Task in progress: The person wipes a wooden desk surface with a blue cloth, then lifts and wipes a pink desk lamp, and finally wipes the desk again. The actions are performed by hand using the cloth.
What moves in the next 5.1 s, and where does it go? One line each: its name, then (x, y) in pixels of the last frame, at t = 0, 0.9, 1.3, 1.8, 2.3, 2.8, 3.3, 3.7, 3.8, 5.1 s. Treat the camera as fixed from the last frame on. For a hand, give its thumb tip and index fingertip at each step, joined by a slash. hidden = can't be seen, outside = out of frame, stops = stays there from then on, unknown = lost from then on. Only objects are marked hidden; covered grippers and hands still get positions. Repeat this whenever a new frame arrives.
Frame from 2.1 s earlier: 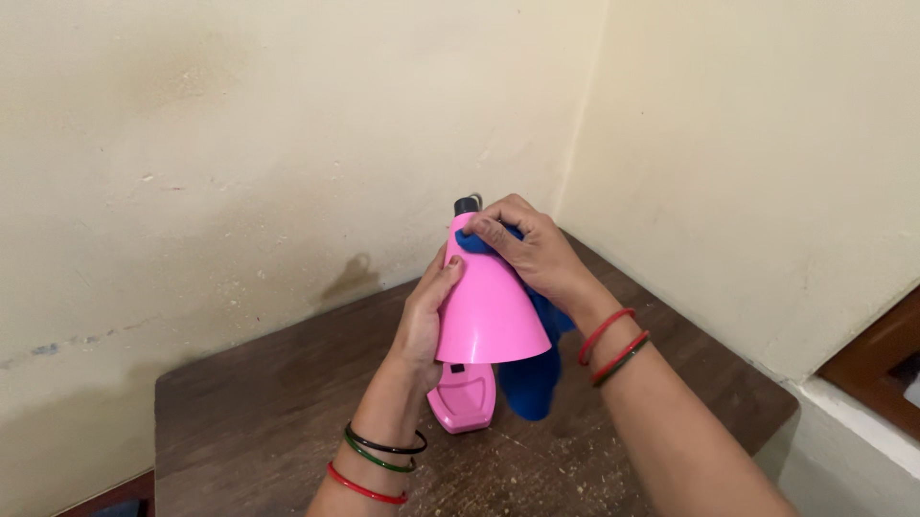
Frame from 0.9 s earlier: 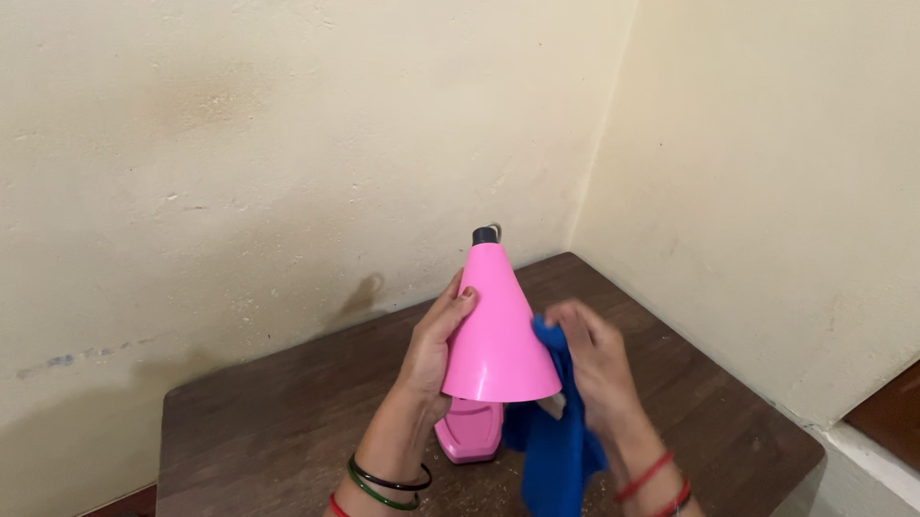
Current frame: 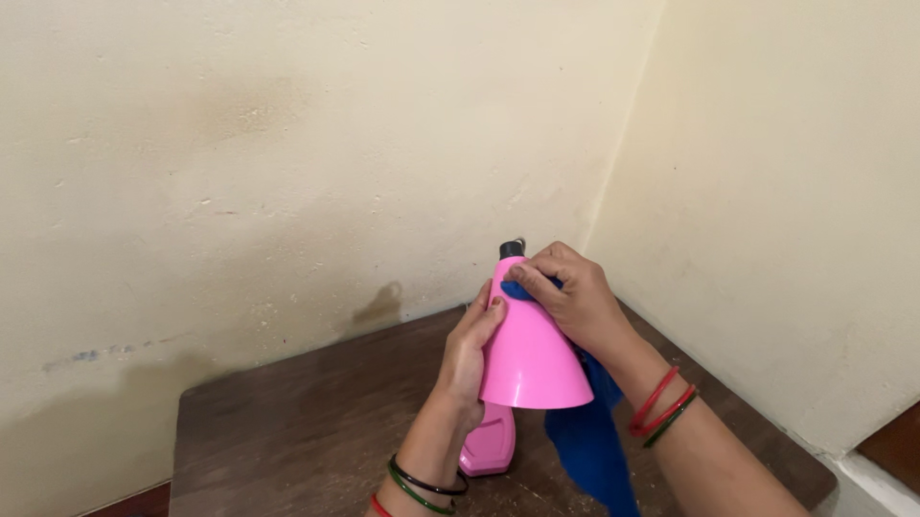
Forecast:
pink desk lamp: (529, 359) (519, 347) (519, 347) (536, 311) (543, 369) (553, 367) (539, 342) (534, 358) (533, 353) (538, 345)
blue cloth: (589, 424) (530, 463) (421, 434) (471, 357) (481, 305) (481, 327) (470, 378) (476, 403) (474, 402) (491, 369)
left hand: (504, 306)/(494, 287) (450, 352)/(464, 349) (407, 356)/(401, 360) (530, 376)/(524, 341) (525, 294)/(518, 269) (529, 351)/(518, 329) (519, 375)/(500, 351) (500, 292)/(492, 298) (495, 285)/(492, 296) (492, 364)/(495, 343)
right hand: (518, 277)/(513, 281) (581, 395)/(547, 412) (493, 346)/(500, 335) (555, 297)/(540, 293) (546, 310)/(542, 299) (551, 309)/(539, 291) (549, 304)/(538, 289) (540, 306)/(538, 296) (543, 304)/(541, 298) (548, 302)/(539, 293)

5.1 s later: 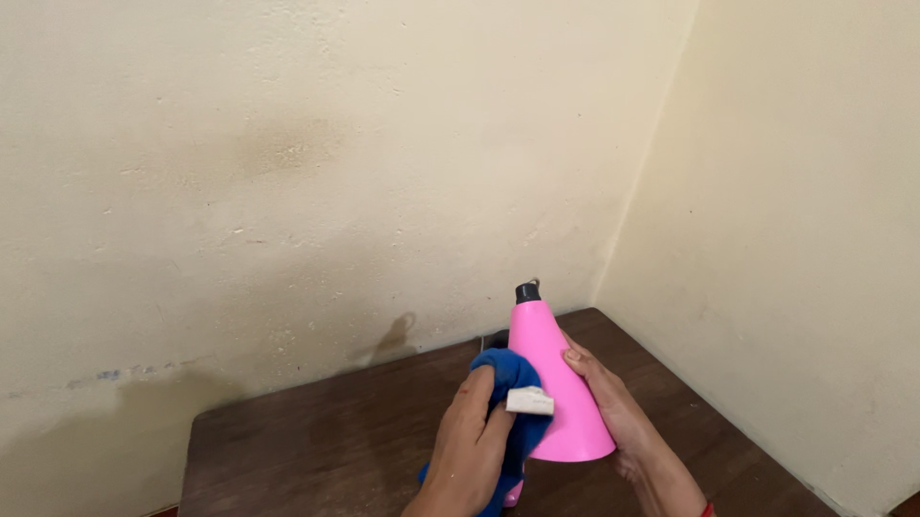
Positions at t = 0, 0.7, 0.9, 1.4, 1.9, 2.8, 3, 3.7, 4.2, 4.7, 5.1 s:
pink desk lamp: (553, 388) (547, 338) (574, 419) (549, 404) (532, 392) (537, 391) (545, 384) (529, 397) (520, 397) (526, 396) (529, 403)
blue cloth: (506, 409) (482, 396) (488, 370) (496, 393) (505, 464) (566, 486) (575, 475) (541, 492) (546, 490) (599, 434) (565, 353)
left hand: (508, 404)/(511, 383) (561, 413)/(551, 371) (564, 363)/(549, 334) (531, 322)/(504, 320) (483, 382)/(523, 393) (483, 378)/(478, 383) (583, 374)/(513, 340) (557, 384)/(512, 327) (543, 382)/(500, 310) (549, 369)/(492, 315) (528, 346)/(503, 313)
right hand: (564, 344)/(555, 334) (576, 352)/(551, 333) (582, 352)/(550, 359) (558, 345)/(547, 335) (560, 342)/(538, 333) (643, 448)/(624, 440) (621, 402)/(602, 403) (473, 507)/(479, 478) (469, 494)/(479, 485) (646, 380)/(623, 382) (542, 351)/(539, 317)

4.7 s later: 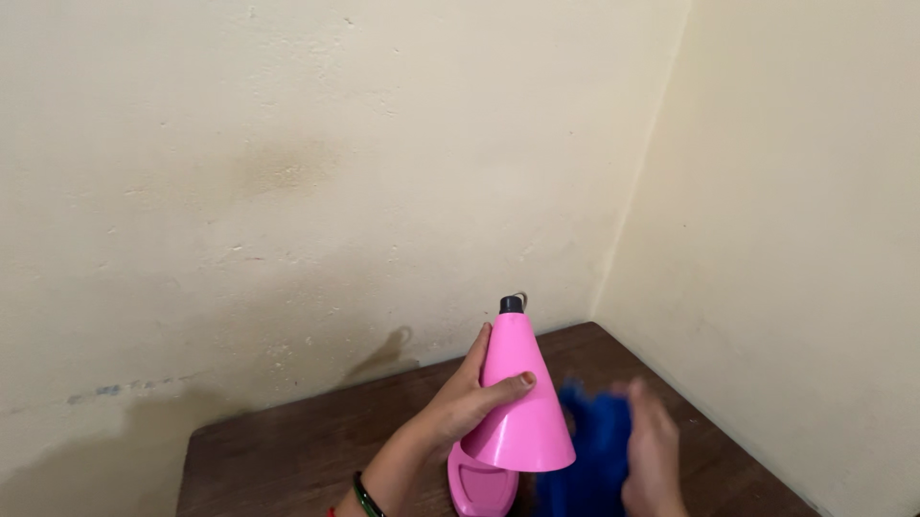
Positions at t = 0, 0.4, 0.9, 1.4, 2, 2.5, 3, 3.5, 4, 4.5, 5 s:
pink desk lamp: (515, 409) (518, 416) (505, 412) (511, 415) (409, 399) (361, 411) (349, 404) (366, 378) (361, 355) (322, 377) (311, 364)
blue cloth: (592, 448) (551, 366) (556, 383) (514, 491) (486, 425) (462, 416) (447, 422) (456, 422) (449, 434) (431, 435) (430, 439)
left hand: (532, 381)/(481, 329) (514, 358)/(492, 327) (513, 358)/(492, 331) (504, 358)/(482, 341) (432, 346)/(406, 320) (396, 386)/(407, 329) (377, 375)/(392, 322) (400, 349)/(411, 303) (394, 325)/(397, 279) (395, 329)/(393, 324) (384, 318)/(387, 327)
right hand: (637, 393)/(615, 396) (527, 364)/(525, 330) (525, 410)/(556, 367) (541, 373)/(519, 382) (490, 357)/(503, 334) (440, 385)/(438, 344) (429, 378)/(428, 341) (427, 366)/(430, 332) (425, 367)/(436, 344) (414, 371)/(418, 344) (411, 389)/(424, 366)

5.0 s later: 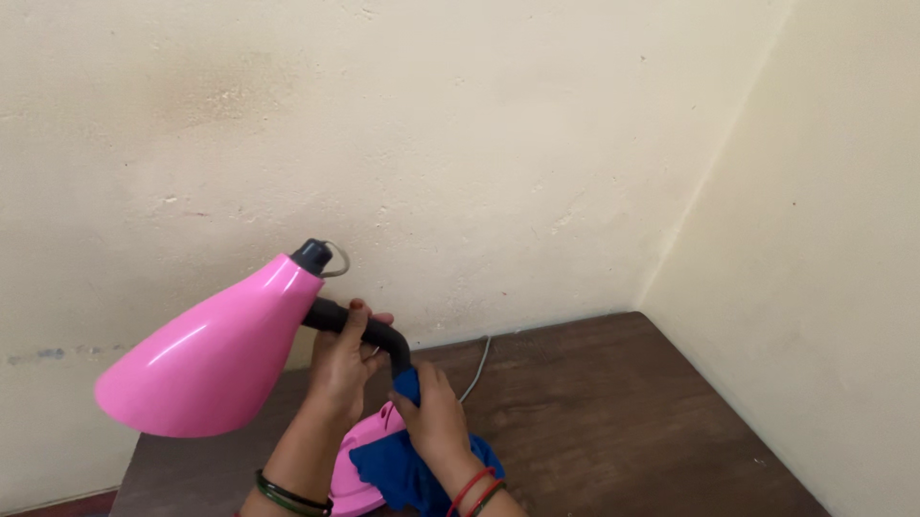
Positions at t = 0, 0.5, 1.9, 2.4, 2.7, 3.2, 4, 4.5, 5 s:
pink desk lamp: (259, 359) (249, 356) (265, 382) stops
blue cloth: (410, 462) (409, 462) (463, 473) (431, 487) (443, 480) (461, 473) (453, 478) (421, 466) (426, 467)
left hand: (358, 305)/(367, 313) (360, 303)/(368, 317) (380, 513)/(374, 449) (385, 488)/(373, 448) (375, 482)/(370, 446) (372, 477)/(372, 445) (363, 484)/(363, 461) (347, 485)/(311, 449) (340, 479)/(325, 452)
right hand: (393, 395)/(414, 366) (404, 416)/(420, 378) (409, 501)/(409, 456) (435, 420)/(422, 383) (434, 453)/(419, 419) (405, 478)/(392, 451) (392, 498)/(383, 474) (350, 455)/(343, 428) (361, 450)/(349, 428)

